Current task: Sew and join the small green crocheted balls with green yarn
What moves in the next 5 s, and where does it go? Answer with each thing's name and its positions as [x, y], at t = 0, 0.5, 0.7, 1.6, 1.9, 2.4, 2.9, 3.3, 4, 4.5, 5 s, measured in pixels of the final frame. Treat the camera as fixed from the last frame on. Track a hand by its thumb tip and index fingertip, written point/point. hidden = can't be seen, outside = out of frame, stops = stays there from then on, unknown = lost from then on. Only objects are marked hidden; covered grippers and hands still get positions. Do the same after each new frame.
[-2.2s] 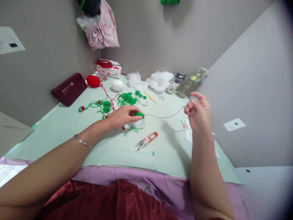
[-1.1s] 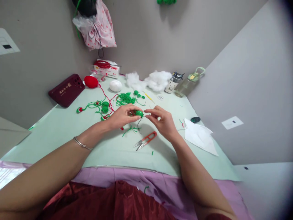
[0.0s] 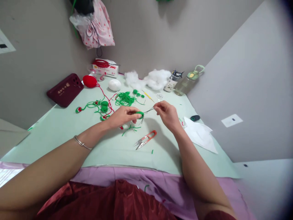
small green crocheted ball: [140, 115] [136, 112] [138, 114] [133, 112] [138, 117] [140, 121] [138, 112] [138, 111] [136, 108] stops
sewing needle with dark thread: [153, 108] [144, 117] [143, 121] [186, 96] [189, 98] [163, 106] [161, 107] [144, 113] [147, 108] [147, 112] [143, 116]
left hand: [142, 116]/[141, 117] [141, 114]/[139, 115] [141, 116]/[140, 114] [137, 116]/[138, 111] [140, 123]/[142, 119] [143, 125]/[144, 123] [139, 111]/[140, 113] [139, 110]/[139, 113] [139, 107]/[140, 107] [138, 109]/[139, 105] [138, 111]/[140, 104]
right hand: [156, 107]/[156, 109] [143, 121]/[145, 125] [144, 126]/[147, 131] [196, 95]/[193, 87] [198, 95]/[197, 94] [173, 100]/[175, 98] [164, 105]/[160, 103] [145, 115]/[144, 116] [155, 109]/[154, 113] [154, 111]/[156, 121] [144, 121]/[151, 128]

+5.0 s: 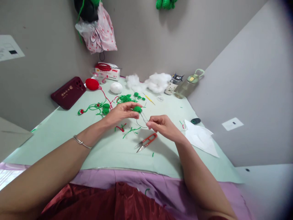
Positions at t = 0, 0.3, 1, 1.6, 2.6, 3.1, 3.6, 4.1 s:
small green crocheted ball: [137, 110] [139, 112] [140, 113] [137, 109] [157, 118] [142, 114] [141, 119] [139, 120]
sewing needle with dark thread: [145, 119] [145, 118] [144, 116] [142, 116] [190, 110] [182, 109] [185, 109] [165, 107]
left hand: [140, 113]/[142, 107] [141, 116]/[142, 110] [143, 116]/[142, 111] [140, 112]/[141, 107] [143, 125]/[139, 123] [136, 108]/[137, 107] [140, 118]/[140, 118] [142, 123]/[141, 119]
right hand: [146, 124]/[153, 131] [140, 125]/[148, 129] [143, 118]/[144, 118] [144, 119]/[144, 123] [190, 104]/[196, 107] [184, 106]/[187, 106] [187, 107]/[192, 106] [169, 102]/[166, 103]

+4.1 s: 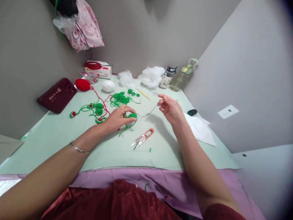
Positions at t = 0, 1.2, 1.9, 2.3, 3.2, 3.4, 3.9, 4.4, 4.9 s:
small green crocheted ball: [133, 117] [136, 125] [126, 108] [124, 98] [129, 103] [129, 104] [132, 108] [131, 105] [132, 109]
sewing needle with dark thread: [158, 101] [141, 118] [172, 99] [188, 97] [149, 102] [144, 103] [141, 107] [138, 110] [140, 110]
left hand: [137, 120]/[136, 116] [140, 127]/[137, 128] [131, 110]/[130, 108] [125, 100]/[126, 95] [129, 104]/[132, 99] [130, 106]/[132, 100] [133, 113]/[134, 104] [131, 104]/[129, 104] [132, 108]/[134, 105]
right hand: [162, 96]/[160, 97] [141, 106]/[147, 115] [178, 88]/[180, 99] [194, 88]/[192, 90] [152, 103]/[150, 105] [149, 105]/[146, 106] [141, 109]/[144, 112] [139, 112]/[141, 115] [143, 108]/[144, 111]

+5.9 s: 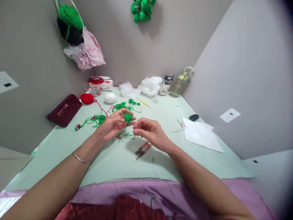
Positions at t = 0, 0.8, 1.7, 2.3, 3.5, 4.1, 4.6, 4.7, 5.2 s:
small green crocheted ball: [128, 117] [132, 120] [136, 121] [132, 118] [128, 113] [135, 119] [134, 118] [133, 116] [130, 114]
sewing needle with dark thread: [131, 123] [138, 120] [140, 121] [136, 124] [134, 123] [139, 120] [136, 122] stops
left hand: [127, 120]/[129, 112] [133, 122]/[133, 115] [137, 125]/[137, 117] [133, 117]/[133, 113] [130, 115]/[131, 108] [138, 122]/[139, 116] [135, 120]/[137, 113] [133, 118]/[136, 112] [130, 115]/[133, 110]
right hand: [133, 131]/[136, 131] [139, 122]/[139, 123] [139, 124]/[141, 125] [135, 125]/[138, 125] [134, 125]/[135, 125] [140, 123]/[140, 123] [137, 126]/[136, 127] [136, 126]/[134, 127] [137, 126]/[135, 123]

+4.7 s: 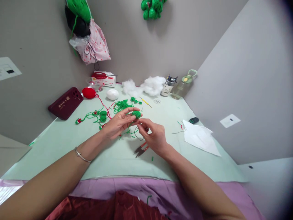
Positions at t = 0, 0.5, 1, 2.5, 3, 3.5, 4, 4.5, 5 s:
small green crocheted ball: [136, 114] [134, 112] [133, 112] [134, 113] [135, 115] [135, 116] [136, 117] [137, 119] [137, 123]
sewing needle with dark thread: [138, 120] [137, 120] [137, 122] [140, 125] [141, 120] [140, 121] [140, 120] [140, 120] [172, 103]
left hand: [136, 116]/[139, 110] [133, 113]/[137, 107] [133, 112]/[137, 108] [134, 113]/[136, 111] [135, 114]/[136, 111] [137, 117]/[137, 113] [138, 118]/[137, 114] [140, 124]/[140, 118] [140, 126]/[140, 122]
right hand: [139, 124]/[137, 125] [140, 124]/[137, 121] [139, 125]/[137, 124] [141, 128]/[140, 128] [145, 122]/[142, 123] [144, 123]/[141, 125] [140, 122]/[141, 125] [141, 121]/[142, 123] [176, 101]/[175, 105]

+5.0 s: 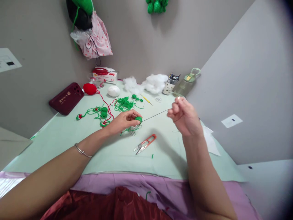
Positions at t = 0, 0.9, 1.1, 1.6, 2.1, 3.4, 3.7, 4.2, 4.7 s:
small green crocheted ball: [138, 120] [140, 120] [140, 119] [139, 117] [139, 119] [140, 119] [138, 118] [136, 118] [124, 110]
sewing needle with dark thread: [174, 101] [163, 108] [147, 117] [145, 119] [144, 119] [144, 120] [141, 119] [166, 109] [195, 97]
left hand: [141, 123]/[141, 119] [140, 120]/[143, 117] [140, 121]/[142, 116] [139, 121]/[140, 115] [140, 123]/[139, 116] [142, 123]/[139, 117] [142, 122]/[140, 118] [135, 121]/[137, 117] [126, 115]/[129, 113]
right hand: [179, 98]/[178, 103] [167, 109]/[166, 108] [153, 118]/[148, 119] [151, 119]/[148, 122] [147, 120]/[145, 121] [144, 119]/[146, 120] [144, 119]/[141, 120] [170, 103]/[169, 110] [191, 96]/[189, 105]

